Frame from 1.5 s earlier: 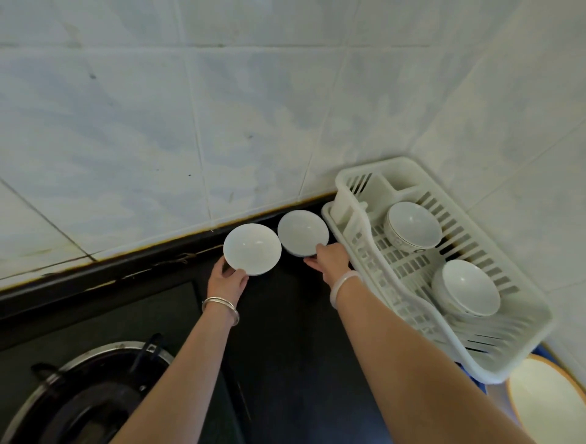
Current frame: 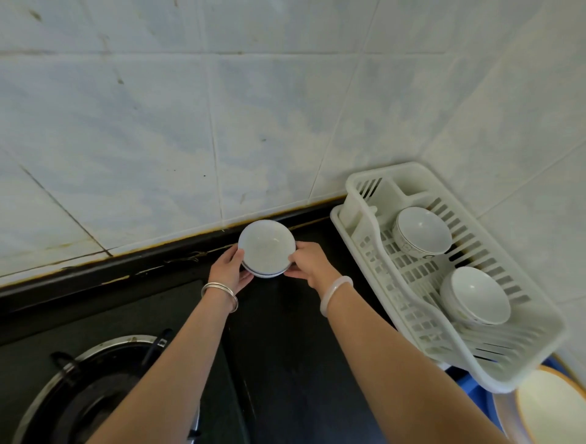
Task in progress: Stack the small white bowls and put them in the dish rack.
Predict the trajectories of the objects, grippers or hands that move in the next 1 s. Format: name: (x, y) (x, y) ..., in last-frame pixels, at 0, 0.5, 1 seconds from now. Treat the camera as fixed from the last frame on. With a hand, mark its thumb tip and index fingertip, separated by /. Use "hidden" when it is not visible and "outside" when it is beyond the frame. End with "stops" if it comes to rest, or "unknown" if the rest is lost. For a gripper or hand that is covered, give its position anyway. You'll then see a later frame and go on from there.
small white bowl: (266, 255) (383, 223) (432, 266)
small white bowl: (266, 246) (383, 216) (435, 260)
left hand: (241, 250)/(240, 244) (354, 212)/(352, 205) (411, 244)/(407, 241)
right hand: (287, 260)/(283, 244) (407, 242)/(402, 223) (446, 286)/(446, 282)

